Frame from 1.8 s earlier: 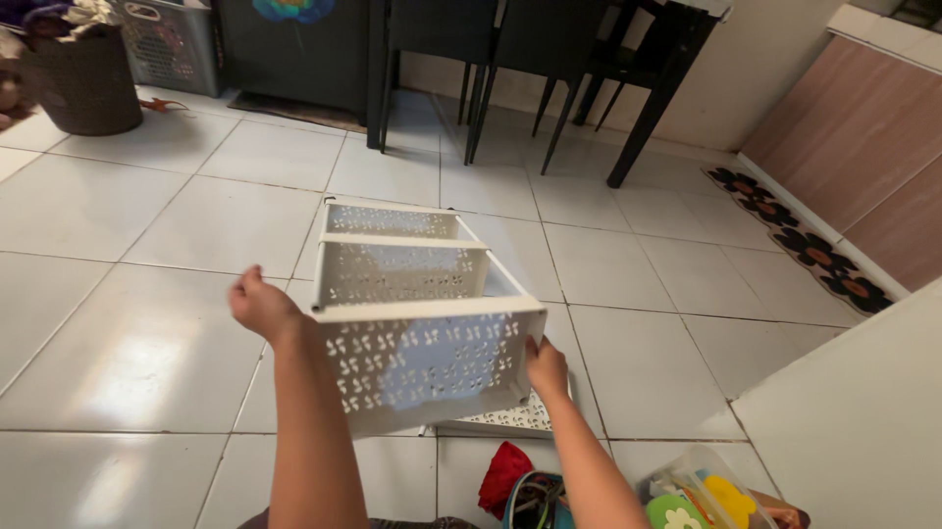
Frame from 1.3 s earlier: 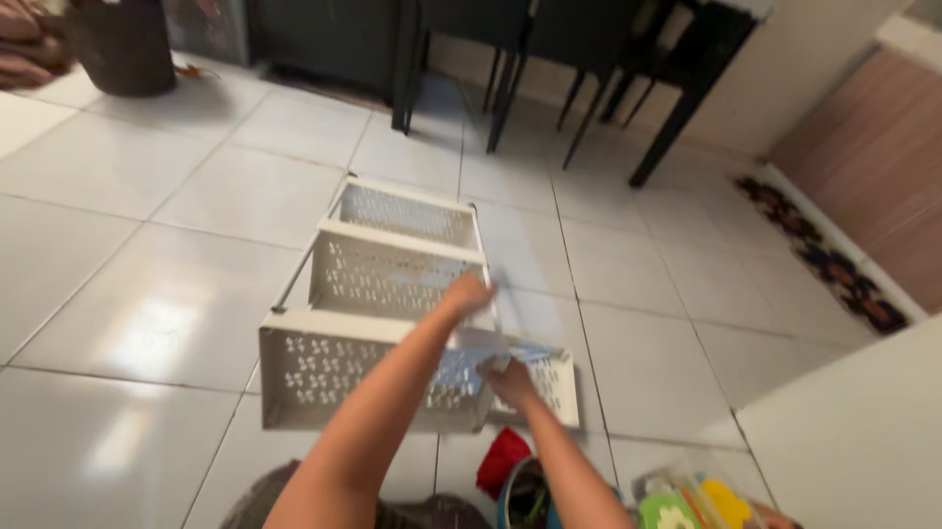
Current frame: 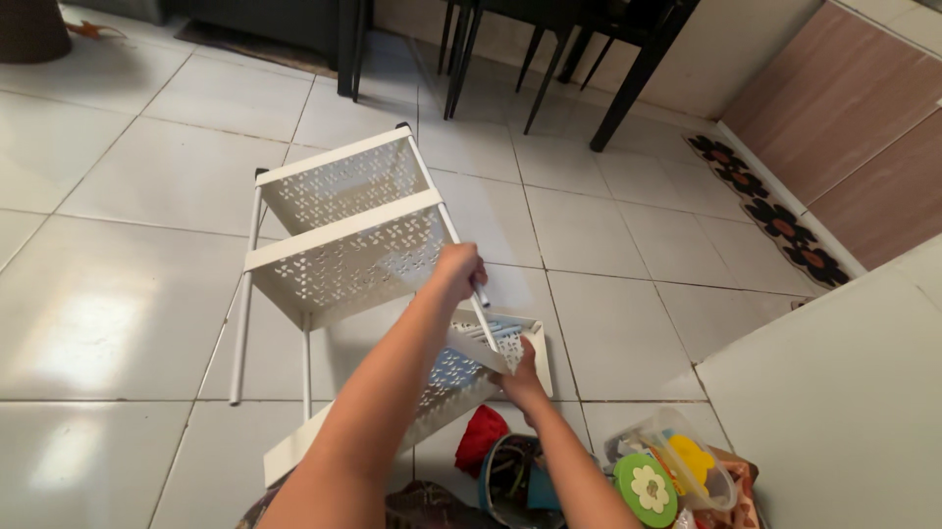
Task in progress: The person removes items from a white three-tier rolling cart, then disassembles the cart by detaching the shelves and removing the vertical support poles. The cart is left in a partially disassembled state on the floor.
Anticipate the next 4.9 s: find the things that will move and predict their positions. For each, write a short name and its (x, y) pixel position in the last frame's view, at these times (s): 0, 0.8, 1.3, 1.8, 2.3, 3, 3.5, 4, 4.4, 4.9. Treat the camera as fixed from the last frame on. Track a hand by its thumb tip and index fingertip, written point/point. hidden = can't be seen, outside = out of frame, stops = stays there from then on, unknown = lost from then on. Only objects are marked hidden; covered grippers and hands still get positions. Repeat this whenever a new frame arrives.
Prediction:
white rolling cart: (350, 242) (337, 206) (326, 213) (301, 214) (263, 216) (271, 227) (275, 227) (290, 208) (277, 213) (318, 262)
white perforated shelf tray: (427, 400) (456, 362) (467, 343) (447, 338) (433, 347) (416, 328) (521, 332) (500, 344) (491, 340) (472, 349)
white support pole: (483, 323) (478, 226) (435, 197) (387, 214) (326, 216) (270, 239) (279, 237) (282, 244) (288, 251) (415, 266)
white support pole: (464, 254) (373, 194) (312, 255) (276, 302) hidden hidden (330, 354) (349, 343) (358, 344) (452, 340)
white support pole: (241, 338) (270, 352) (360, 393) (389, 396) hidden hidden (446, 251) (456, 221) (445, 217) (469, 223)
white support pole: (306, 375) (380, 368) hidden hidden hidden (439, 203) (440, 165) (435, 137) (423, 135) (451, 153)
left hand: (475, 253)/(476, 255) (384, 170)/(387, 173) (325, 228)/(313, 230) (297, 271)/(242, 265) (333, 212)/(355, 219) (269, 220)/(274, 238) (274, 218)/(285, 230) (276, 222)/(283, 238) (290, 232)/(292, 245) (391, 259)/(437, 259)
right hand: (491, 373)/(516, 336) (519, 292)/(520, 279) (507, 261)/(501, 238) (456, 275)/(443, 255) (412, 302)/(390, 277) (479, 274)/(482, 257) (592, 357)/(589, 346) (552, 378)/(541, 370) (552, 363)/(541, 367) (535, 253)/(537, 242)

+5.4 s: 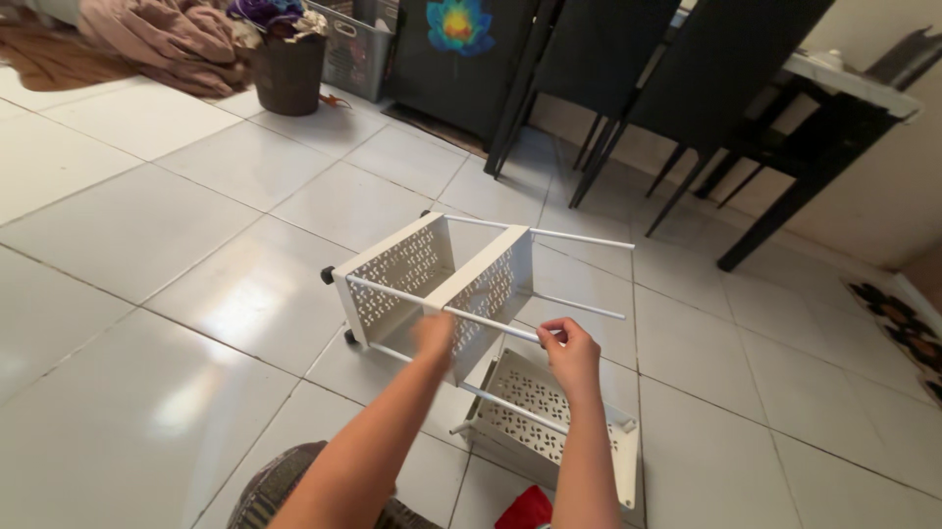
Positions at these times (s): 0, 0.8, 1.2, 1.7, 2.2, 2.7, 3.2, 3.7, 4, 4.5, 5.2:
white rolling cart: (437, 294) (440, 299) (447, 302) (456, 307) (446, 311) (450, 305) (450, 301) (446, 293) (445, 291) (448, 298) (469, 299)
white support pole: (503, 326) (508, 331) (503, 375) (510, 380) (566, 390) (594, 431) (577, 384) stops
white support pole: (515, 408) (503, 413) (480, 440) (490, 456) (491, 464) (479, 467) (486, 462) (475, 418) (525, 429) (516, 432) (514, 441)
white support pole: (578, 306) (580, 312) (576, 352) (590, 366) (586, 365) (595, 372) (596, 365) (597, 342) (601, 320) (607, 321) (626, 354)
white support pole: (581, 238) (588, 249) (605, 297) (617, 306) (610, 301) (620, 308) (619, 301) (617, 269) (608, 244) (607, 239) (640, 267)
left hand: (451, 305)/(455, 323) (451, 308)/(455, 322) (436, 314)/(450, 324) (441, 315)/(451, 322) (431, 308)/(438, 315) (431, 304)/(433, 309) (432, 303)/(434, 308) (426, 284)/(436, 290) (434, 282)/(423, 297) (439, 343)/(418, 331) (449, 340)/(434, 324)
right hand: (540, 332)/(543, 331) (499, 360)/(505, 344) (474, 364)/(478, 365) (477, 364)/(485, 371) (532, 384)/(534, 390) (560, 437)/(554, 424) (555, 421)/(560, 403) (474, 424)/(476, 408) (480, 408)/(478, 401) (470, 406)/(470, 407) (476, 412)/(478, 412)

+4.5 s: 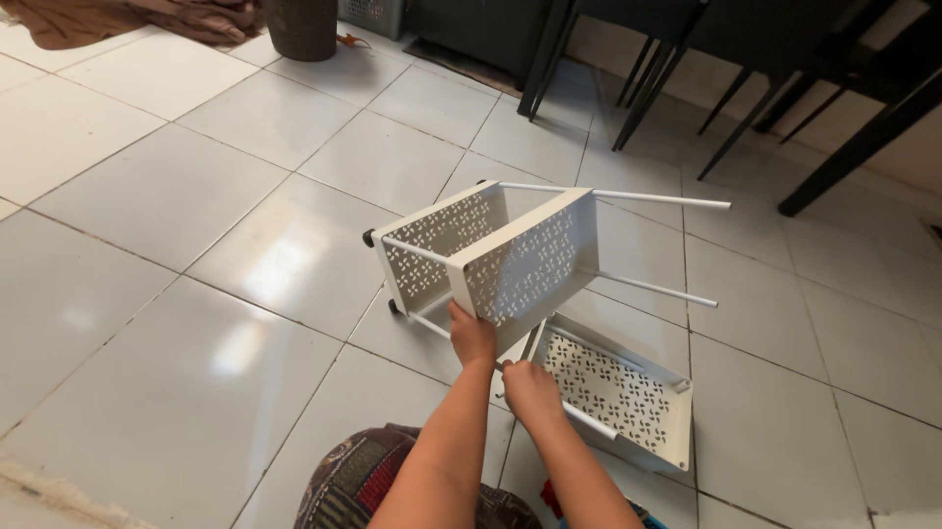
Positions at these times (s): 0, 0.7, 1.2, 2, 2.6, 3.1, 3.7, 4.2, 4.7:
white rolling cart: (486, 264) (508, 266) (515, 266) (506, 255) (499, 258) (484, 266) (466, 292) (468, 278) (468, 256)
white support pole: (559, 401) (561, 409) (642, 417) (624, 361) stops
white support pole: (658, 288) (679, 322) (655, 367) (667, 334) (619, 366) (598, 369) (590, 383) (573, 424) (569, 411)
white support pole: (661, 198) (697, 229) (701, 287) (693, 238) (676, 280) (634, 269) (632, 286) (613, 324) (605, 287)
left hand: (478, 311)/(456, 299) (488, 308)/(472, 292) (475, 299)/(469, 282) (464, 282)/(458, 263) (439, 267)/(425, 248) (476, 322)/(429, 332) (527, 354)/(526, 356) (516, 355)/(510, 354) (501, 337)/(502, 341)
right hand: (512, 375)/(512, 375) (519, 381)/(520, 381) (585, 387)/(585, 395) (591, 382)/(599, 362) (637, 384)/(634, 381) (604, 390)/(602, 391) (595, 394)/(599, 388) (566, 406)/(560, 414) (567, 403)/(558, 414)

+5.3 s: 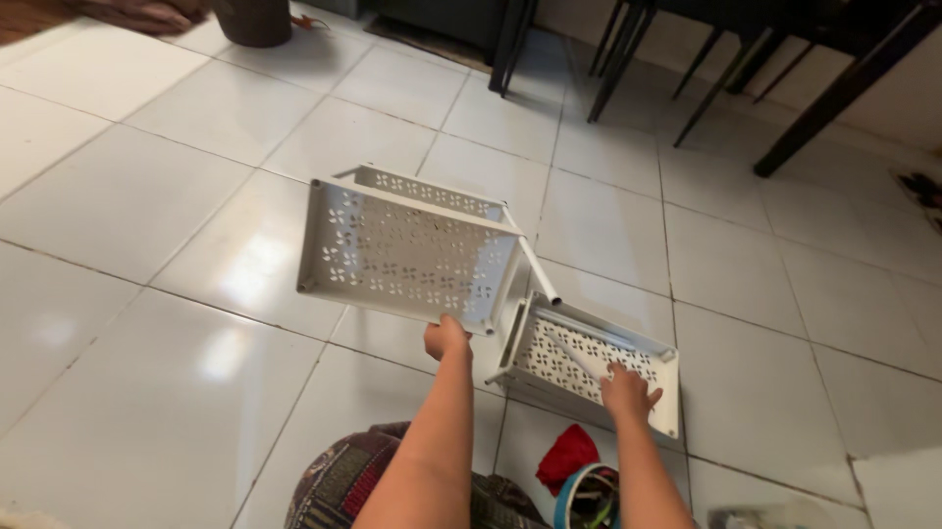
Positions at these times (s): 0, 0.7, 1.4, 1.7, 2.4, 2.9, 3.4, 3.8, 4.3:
white rolling cart: (412, 247) (437, 260) (428, 273) (416, 268) (413, 266) (387, 275) (404, 265) (433, 214) (449, 226)
white support pole: (586, 364) (601, 364) (623, 362) stops
white support pole: (539, 269) (576, 334) (551, 359) (554, 358) (538, 367) (544, 343) (544, 351) (519, 324) (527, 365)
left hand: (445, 315)/(451, 318) (494, 312)/(497, 317) (496, 274)/(499, 276) (492, 276)/(495, 276) (479, 280)/(478, 282) (462, 275)/(469, 279) (476, 265)/(482, 263) (463, 205)/(468, 215) (455, 237)/(458, 245)
right hand: (599, 377)/(609, 367) (574, 328)/(568, 324) (543, 343)/(535, 348) (540, 346)/(535, 349) (529, 345)/(517, 353) (524, 331)/(527, 328) (529, 333)/(522, 342) (504, 314)/(509, 306) (504, 346)/(508, 319)

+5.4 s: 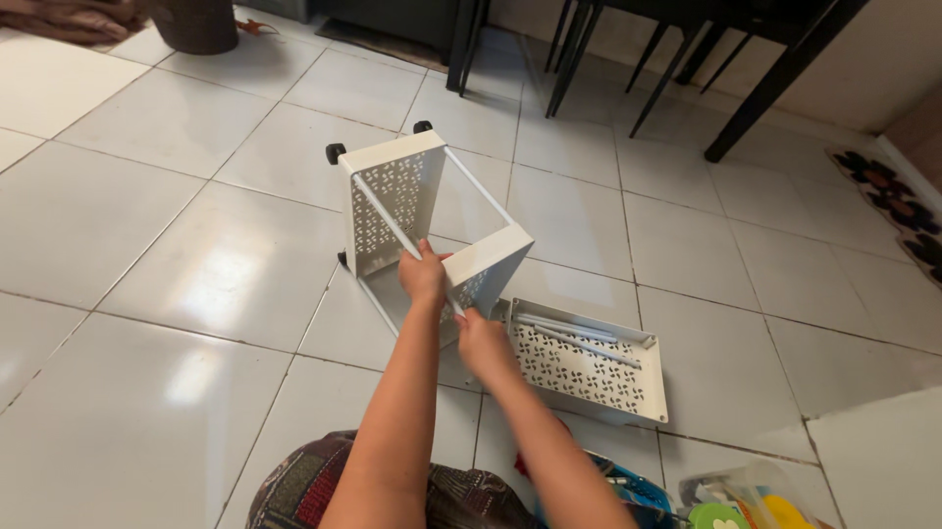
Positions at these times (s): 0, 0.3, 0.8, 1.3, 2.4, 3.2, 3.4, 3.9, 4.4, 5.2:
white rolling cart: (427, 235) (424, 240) (421, 236) (437, 261) (413, 265) (420, 275) (423, 274) (439, 275) (428, 241) (413, 273)
white support pole: (486, 347) (512, 390) (580, 374) stops
left hand: (423, 240)/(427, 251) (420, 238)/(422, 250) (422, 242)/(424, 250) (461, 254)/(467, 269) (408, 247)/(415, 254) (385, 244)/(402, 254) (389, 244)/(406, 255) (408, 244)/(394, 243) (382, 227)/(379, 234) (368, 301)/(355, 325)
right hand: (456, 314)/(462, 319) (489, 363)/(485, 375) (574, 388)/(572, 360) (498, 308)/(513, 279) (431, 315)/(440, 305) (428, 319)/(438, 305) (424, 320)/(436, 305) (517, 287)/(563, 280) (506, 288)/(524, 275) (458, 303)/(467, 284)

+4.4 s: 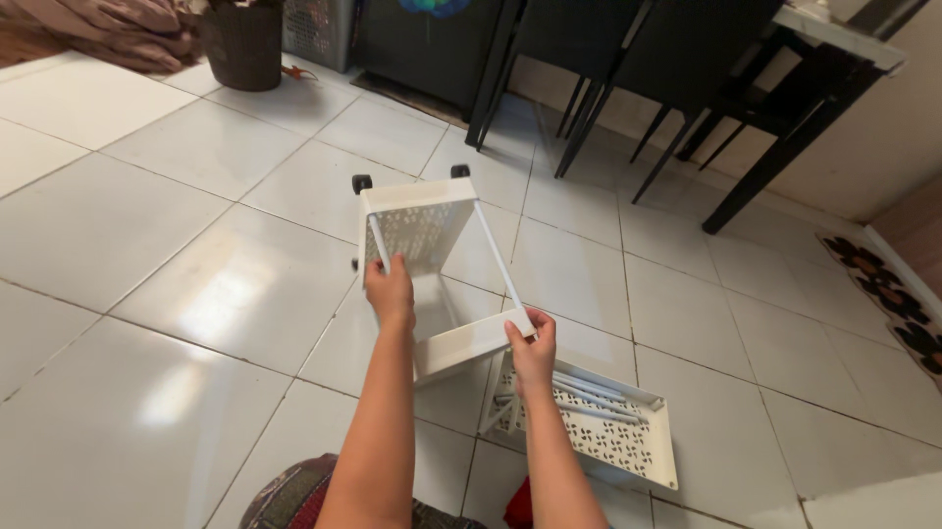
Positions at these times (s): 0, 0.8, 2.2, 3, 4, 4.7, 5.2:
white rolling cart: (439, 272) (420, 301) (422, 305) (468, 282) (431, 297) stops
left hand: (396, 254)/(391, 261) (370, 325)/(353, 348) (375, 277)/(388, 294) (390, 325)/(393, 340) (434, 277)/(440, 293) (404, 261)/(414, 286) (406, 261)/(417, 281)
right hand: (509, 323)/(527, 312) (462, 334)/(472, 316) (389, 360)/(423, 317) (488, 318)/(495, 309) (445, 348)/(466, 320) (425, 350)/(447, 327) (473, 327)/(462, 334)

